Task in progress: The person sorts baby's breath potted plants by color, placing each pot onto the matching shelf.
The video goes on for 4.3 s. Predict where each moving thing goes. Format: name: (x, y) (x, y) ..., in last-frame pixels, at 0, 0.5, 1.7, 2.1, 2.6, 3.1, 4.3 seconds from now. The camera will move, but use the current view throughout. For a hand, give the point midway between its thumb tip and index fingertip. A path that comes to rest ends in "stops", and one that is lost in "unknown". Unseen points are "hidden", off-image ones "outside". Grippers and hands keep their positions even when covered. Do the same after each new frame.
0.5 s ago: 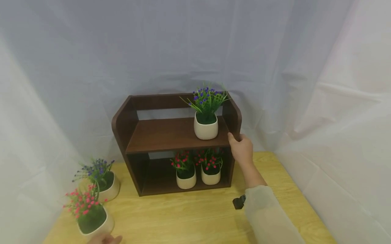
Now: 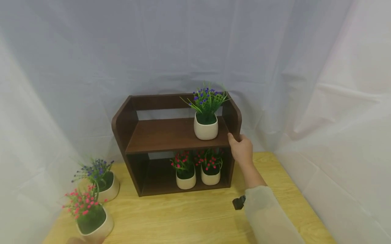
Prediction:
red baby's breath in white pot: (92, 218) (92, 218) (98, 219) (115, 219) (127, 215) (140, 210) (157, 187)

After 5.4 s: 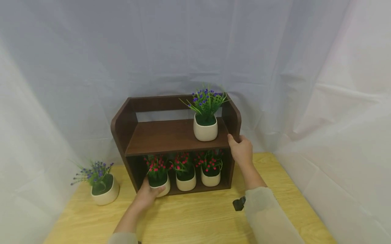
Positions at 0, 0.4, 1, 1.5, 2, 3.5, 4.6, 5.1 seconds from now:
purple baby's breath in white pot: (102, 184) (102, 184) (102, 184) (102, 184) (102, 184) (102, 184) (100, 185) (93, 185)
left hand: (156, 176) (155, 175) (155, 176) (148, 181) (142, 194) (96, 197) (99, 190) (91, 191)

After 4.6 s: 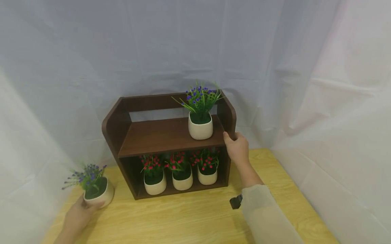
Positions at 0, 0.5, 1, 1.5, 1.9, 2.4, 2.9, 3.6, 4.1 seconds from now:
purple baby's breath in white pot: (95, 187) (87, 188) (77, 179) (85, 165) (112, 148) (145, 132) (154, 129) (154, 122) hidden
left hand: (94, 193) (86, 194) (78, 186) (89, 175) (114, 159) (142, 141) (149, 139) (148, 133) unknown

